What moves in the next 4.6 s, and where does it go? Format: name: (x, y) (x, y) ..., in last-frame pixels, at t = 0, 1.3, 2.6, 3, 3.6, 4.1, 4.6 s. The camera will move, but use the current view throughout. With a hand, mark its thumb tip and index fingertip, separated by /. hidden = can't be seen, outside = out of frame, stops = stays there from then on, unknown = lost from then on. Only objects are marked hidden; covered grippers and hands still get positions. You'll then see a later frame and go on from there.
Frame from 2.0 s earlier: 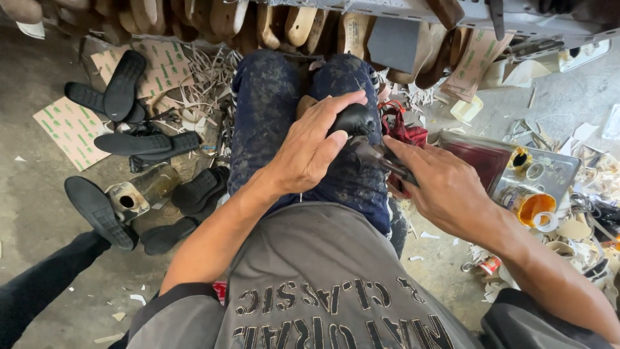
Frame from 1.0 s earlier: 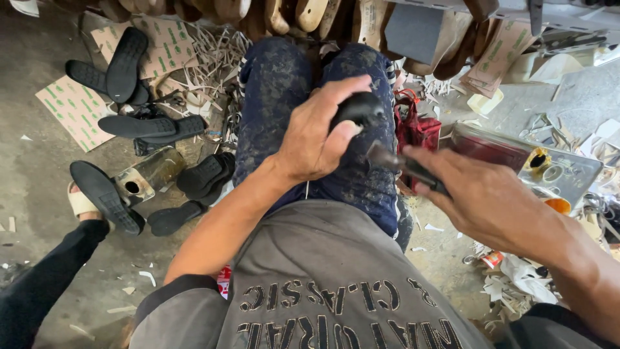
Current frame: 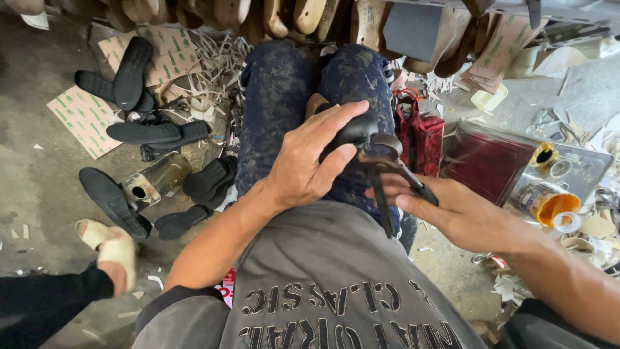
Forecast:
black leather shoe on a wooden last: (349, 130) (332, 113) (342, 114) (340, 110) (352, 122) stops
metal lasting pincers: (389, 176) (383, 156) (402, 152) (406, 154) (413, 166) (404, 155) (414, 159)
left hand: (348, 146)/(360, 107) (342, 127)/(353, 107) (342, 126)/(357, 93) (342, 125)/(359, 93) (360, 138)/(372, 102) (353, 134)/(367, 97) (361, 129)/(370, 97)
right hand: (398, 200)/(375, 179) (389, 179)/(386, 149) (451, 166)/(427, 134) (454, 164)/(424, 138) (444, 181)/(432, 156) (458, 158)/(442, 137) (458, 161)/(435, 149)

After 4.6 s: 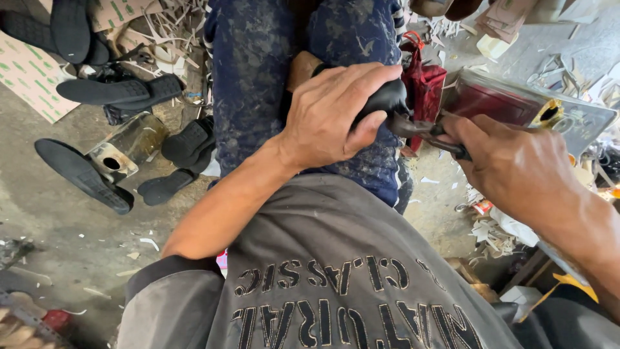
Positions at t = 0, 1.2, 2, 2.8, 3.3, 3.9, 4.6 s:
black leather shoe on a wooden last: (368, 97) (365, 110) (374, 110) (365, 113) (366, 105) (368, 125) (362, 115)
metal lasting pincers: (428, 134) (429, 140) (424, 146) (433, 143) (422, 136) (412, 164) (421, 144)
left hand: (381, 113)/(393, 69) (378, 126)/(390, 85) (392, 130)/(401, 83) (379, 126)/(390, 90) (380, 117)/(388, 79) (387, 140)/(391, 100) (376, 124)/(380, 90)
right hand: (479, 138)/(454, 124) (456, 153)/(449, 123) (448, 149)/(452, 145) (441, 157)/(424, 136) (427, 139)/(426, 122) (416, 168)/(427, 161) (412, 157)/(408, 144)

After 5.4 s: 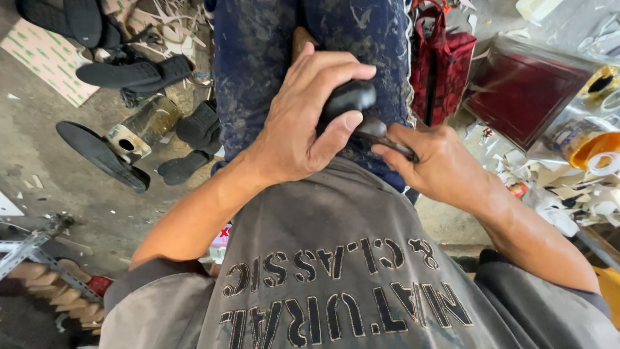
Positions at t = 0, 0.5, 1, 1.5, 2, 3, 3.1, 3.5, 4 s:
black leather shoe on a wooden last: (343, 99) (324, 96) (323, 89) (335, 74) (337, 66) (338, 66) (339, 54) (340, 54) (334, 58)
metal lasting pincers: (386, 139) (383, 165) (375, 158) stops
rusty cobbler's hammer with wooden handle: hidden hidden hidden (436, 85) (426, 82) (486, 46) (547, 3) (494, 27) outside
left hand: (353, 114)/(367, 70) (349, 112)/(354, 73) (357, 100)/(337, 29) (376, 80)/outside (378, 71)/outside (371, 70)/outside (371, 67)/outside (370, 60)/outside (365, 62)/outside
right hand: (375, 151)/(392, 149) (376, 181)/(377, 146) outside (421, 111)/(441, 69) (409, 108)/(420, 76) (451, 66)/(449, 50) (443, 63)/(444, 40) (445, 60)/(450, 32) (479, 26)/(461, 36)

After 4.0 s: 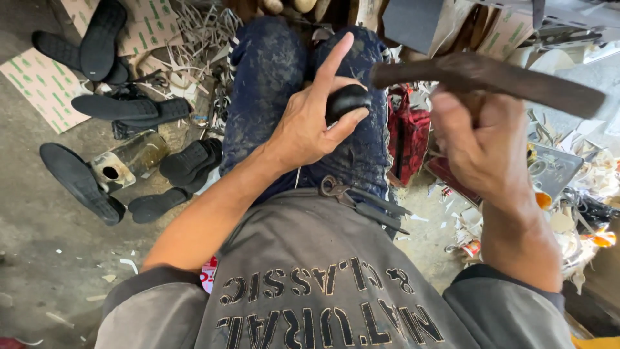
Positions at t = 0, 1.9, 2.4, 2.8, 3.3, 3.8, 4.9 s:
black leather shoe on a wooden last: (342, 104) (252, 119) (252, 120) (249, 111) (252, 119) (252, 116) (280, 117)
rusty cobbler's hammer with wooden handle: (475, 78) (319, 113) (315, 116) (359, 131) (318, 106) (323, 79) (339, 116)
left hand: (363, 110)/(344, 39) (244, 96)/(215, 52) (244, 93)/(211, 49) (236, 92)/(214, 46) (241, 97)/(216, 51) (241, 100)/(241, 63) (278, 106)/(256, 68)
right hand: (444, 90)/(431, 97) (300, 130)/(309, 120) (296, 131)/(312, 115) (334, 111)/(337, 125) (278, 126)/(293, 125) (311, 100)/(313, 90) (292, 135)/(302, 117)

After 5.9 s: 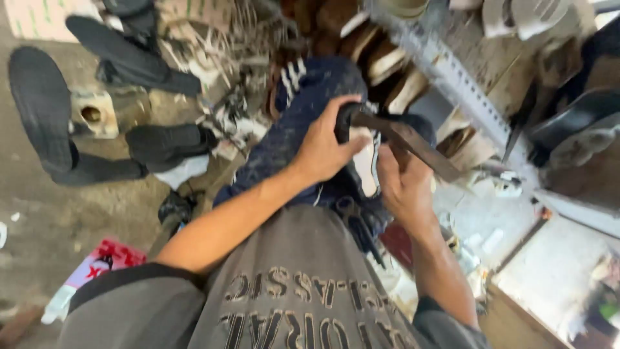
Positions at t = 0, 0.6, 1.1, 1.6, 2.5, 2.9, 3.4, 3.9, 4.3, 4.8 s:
black leather shoe on a wooden last: (360, 150) (370, 168) (387, 172) (380, 173) (401, 170) (397, 167) (396, 166) (384, 188) (378, 192) (377, 184)
rusty cobbler's hammer with wooden handle: (407, 140) (446, 208) (480, 241) (473, 228) (493, 215) (481, 207) (491, 195) (448, 193) (472, 256) (469, 232)
left hand: (363, 133)/(357, 90) (406, 206)/(420, 175) (419, 195)/(417, 173) (421, 194)/(412, 173) (421, 188)/(418, 168) (418, 186)/(415, 166) (415, 184)/(413, 164) (393, 211)/(404, 184) (391, 209)/(400, 183) (394, 201)/(398, 175)
right hand: (383, 143)/(385, 142) (435, 210)/(432, 213) (468, 242)/(466, 232) (461, 222)/(469, 219) (482, 217)/(469, 211) (465, 205)/(471, 196) (479, 192)/(458, 217) (437, 196)/(428, 221) (447, 244)/(451, 236) (443, 231)/(443, 218)

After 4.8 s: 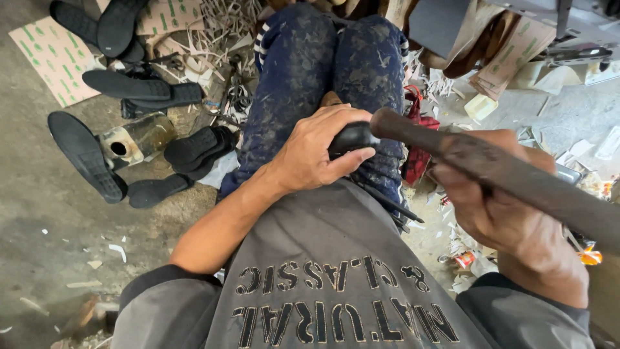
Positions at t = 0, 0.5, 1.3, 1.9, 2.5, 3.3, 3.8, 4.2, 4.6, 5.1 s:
black leather shoe on a wooden last: (347, 137) (342, 127) (340, 80) (343, 76) (337, 87) (357, 119) (345, 100) (343, 89) (351, 90) (353, 77)
rusty cobbler's hammer with wooden handle: (479, 163) (508, 116) (481, 80) (443, 28) outside outside outside outside outside hidden
flat steel shoemaker's knife: (563, 15) (563, 15) (563, 15) (563, 15) (563, 15) (563, 15) outside outside (404, 95) (386, 83)
left hand: (372, 151)/(370, 119) (359, 139)/(364, 110) (362, 65)/(365, 34) (366, 53)/(364, 21) (352, 82)/(359, 37) (369, 97)/(377, 37) (360, 70)/(362, 44) (354, 61)/(359, 24) (366, 73)/(371, 32) (343, 30)/(372, 29)
right hand: (433, 172)/(434, 154) (450, 133)/(434, 157) (447, 100)/(438, 101) (408, 58)/(422, 55) outside (486, 16)/outside outside (599, 26)/(597, 8) (400, 117)/(390, 120) (381, 109)/(375, 113)

